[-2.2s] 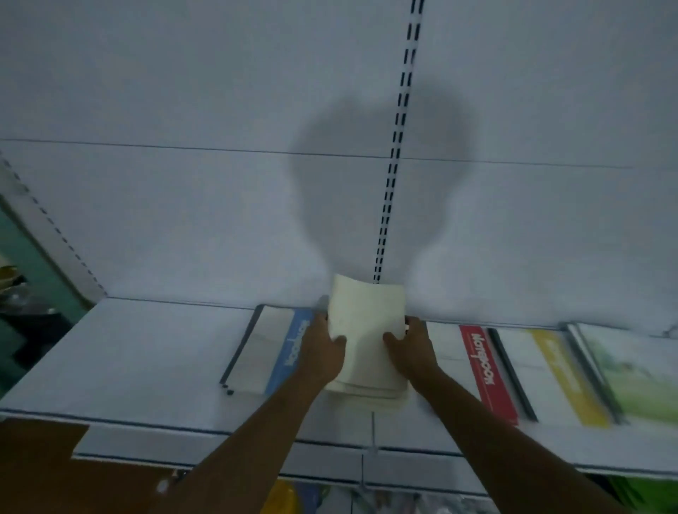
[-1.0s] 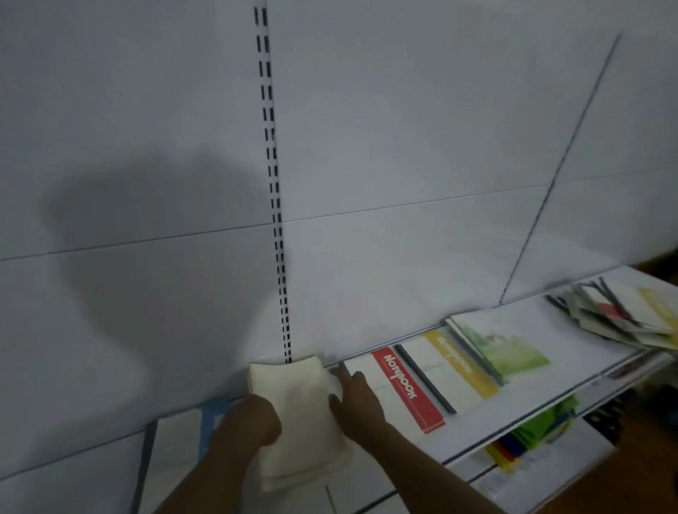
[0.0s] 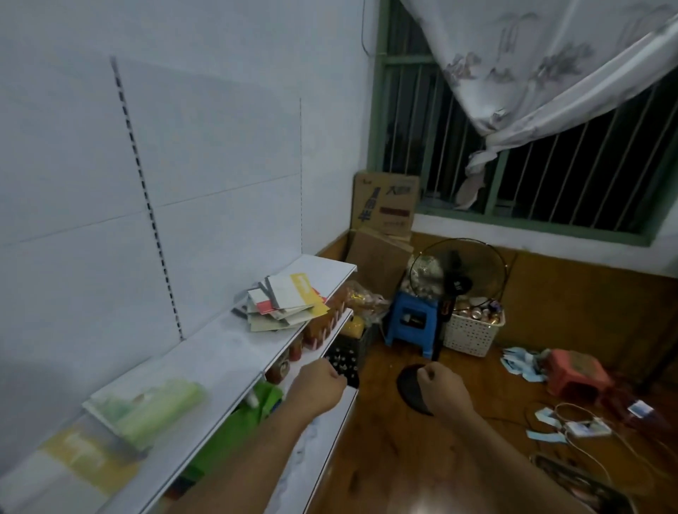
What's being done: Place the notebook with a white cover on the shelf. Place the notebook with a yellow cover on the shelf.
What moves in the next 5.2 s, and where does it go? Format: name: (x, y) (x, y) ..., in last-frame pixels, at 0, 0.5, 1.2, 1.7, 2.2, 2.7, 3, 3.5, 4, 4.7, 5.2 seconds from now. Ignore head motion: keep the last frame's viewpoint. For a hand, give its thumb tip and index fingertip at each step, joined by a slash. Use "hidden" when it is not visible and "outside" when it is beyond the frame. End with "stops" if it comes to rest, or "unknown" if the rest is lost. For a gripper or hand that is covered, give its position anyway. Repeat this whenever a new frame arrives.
yellow-striped notebook: (295, 291) (295, 291) (296, 290) (298, 293) (292, 288) (249, 299) (167, 386) outside outside (67, 481) (71, 474)
left hand: (341, 375)/(337, 383) (351, 301)/(349, 308) (286, 282)/(268, 279) (290, 283)/(275, 284) (290, 285)/(271, 280) (246, 305)/(226, 299) (174, 395)/(127, 395) outside outside (38, 478)/outside (30, 449)/(16, 452)
right hand: (420, 368)/(418, 379) (406, 307)/(405, 314) (320, 269)/(321, 274) (299, 278)/(306, 276) (287, 275)/(297, 270) (248, 282)/(252, 277) (168, 354)/(152, 345) outside outside (72, 437)/(77, 399) (78, 413)/(83, 402)

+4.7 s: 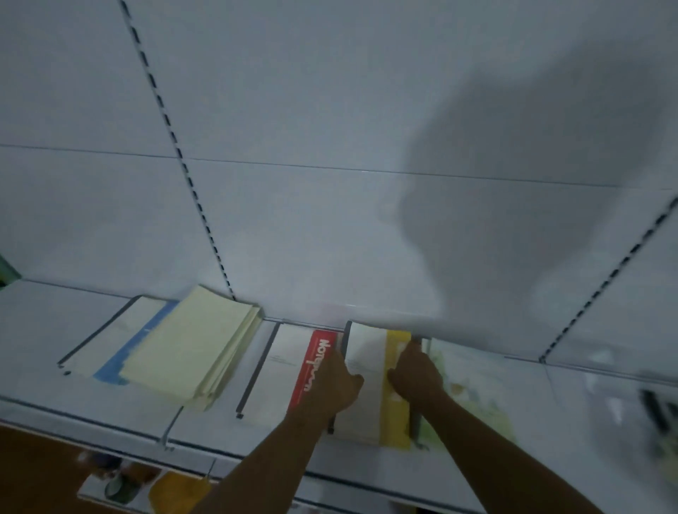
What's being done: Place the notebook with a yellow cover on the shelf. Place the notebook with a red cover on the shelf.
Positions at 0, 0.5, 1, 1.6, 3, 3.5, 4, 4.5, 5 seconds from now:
red-striped notebooks: outside outside outside outside outside (595, 468) outside outside (187, 415)
left hand: (363, 376)/(343, 358) (371, 357)/(367, 346) outside outside outside (654, 508)/outside outside outside (117, 467)/(92, 461)
right hand: (397, 366)/(421, 338) (411, 358)/(421, 349) outside outside outside outside/(664, 463) outside outside (186, 392)/(195, 383)

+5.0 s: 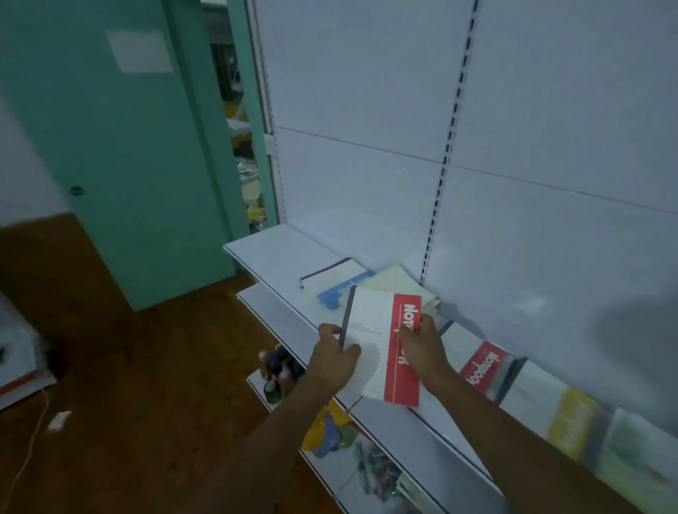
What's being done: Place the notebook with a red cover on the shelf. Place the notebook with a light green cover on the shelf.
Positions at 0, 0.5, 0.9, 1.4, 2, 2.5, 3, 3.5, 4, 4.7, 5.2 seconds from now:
red-striped notebooks: (381, 344) (458, 359) (458, 367) (449, 360) stops
left hand: (355, 343)/(341, 332) (428, 348)/(429, 335) (433, 359)/(431, 349) (537, 401)/(529, 384) unknown
right hand: (400, 322)/(404, 321) (471, 351)/(469, 352) (440, 376)/(471, 362) (574, 467)/(605, 467) unknown

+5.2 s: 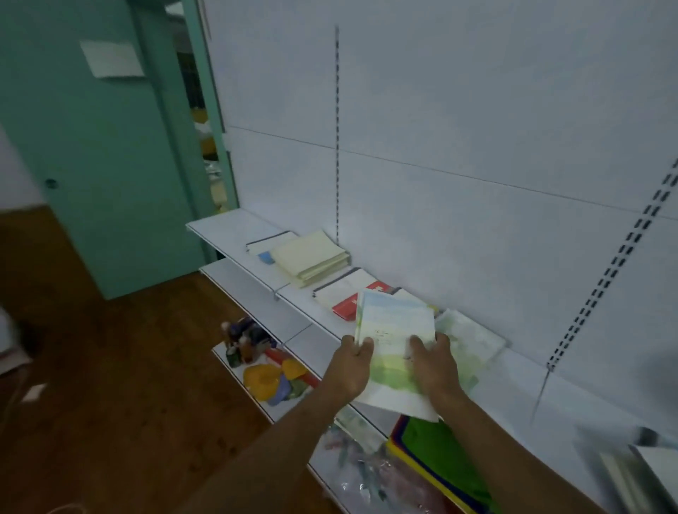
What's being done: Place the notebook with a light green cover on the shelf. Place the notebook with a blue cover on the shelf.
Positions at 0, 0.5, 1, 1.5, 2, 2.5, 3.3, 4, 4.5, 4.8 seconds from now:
light green landscape notebook: (395, 353) (356, 329) (443, 332) (451, 343) stops
blue-striped notebooks: (659, 472) (659, 472) (659, 472) (659, 472) (659, 472) (659, 472) (659, 472) outside outside outside
left hand: (368, 334)/(363, 346) (330, 314)/(328, 325) (426, 316)/(418, 315) (436, 327)/(427, 319) (471, 326)/(471, 324) outside outside outside outside outside
right hand: (414, 336)/(429, 333) (370, 313)/(386, 314) (463, 323)/(476, 332) (467, 333)/(485, 347) (510, 349)/(529, 357) outside outside outside outside outside

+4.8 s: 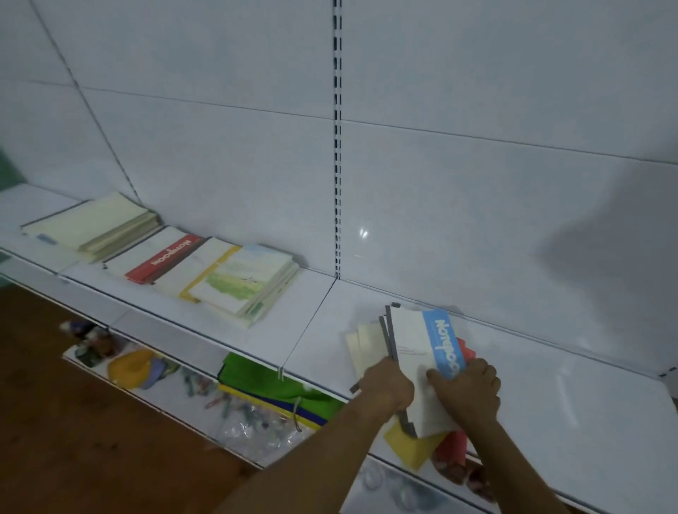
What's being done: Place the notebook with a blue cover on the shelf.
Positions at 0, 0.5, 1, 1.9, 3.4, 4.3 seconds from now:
blue-striped notebooks: (427, 368) (389, 317) (40, 310) outside (27, 206) (26, 206)
left hand: (406, 390)/(400, 382) (357, 340)/(357, 339) outside outside outside/(4, 197) (20, 188)/(28, 187)
right hand: (426, 370)/(471, 365) (409, 310)/(430, 324) (48, 294)/(65, 295) outside (35, 209)/(59, 203) (28, 200)/(40, 199)

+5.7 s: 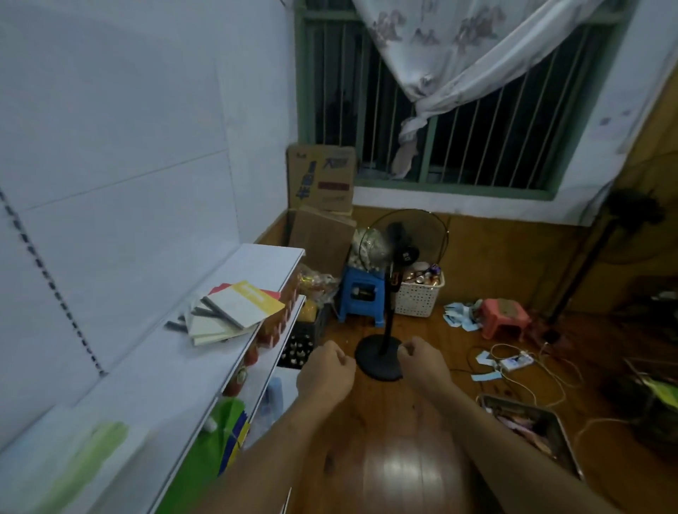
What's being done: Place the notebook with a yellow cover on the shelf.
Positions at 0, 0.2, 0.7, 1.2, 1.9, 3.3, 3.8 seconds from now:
yellow-striped notebook: (244, 303) (244, 303) (244, 303) (249, 301) (244, 305) outside outside
left hand: (348, 353)/(344, 360) (355, 317)/(351, 321) (316, 281)/(310, 286) (243, 305)/(232, 313) (244, 302)/(229, 313) outside outside
right hand: (403, 346)/(399, 353) (403, 313)/(401, 319) (354, 277)/(355, 282) (278, 284)/(276, 286) (258, 286)/(260, 288) outside outside

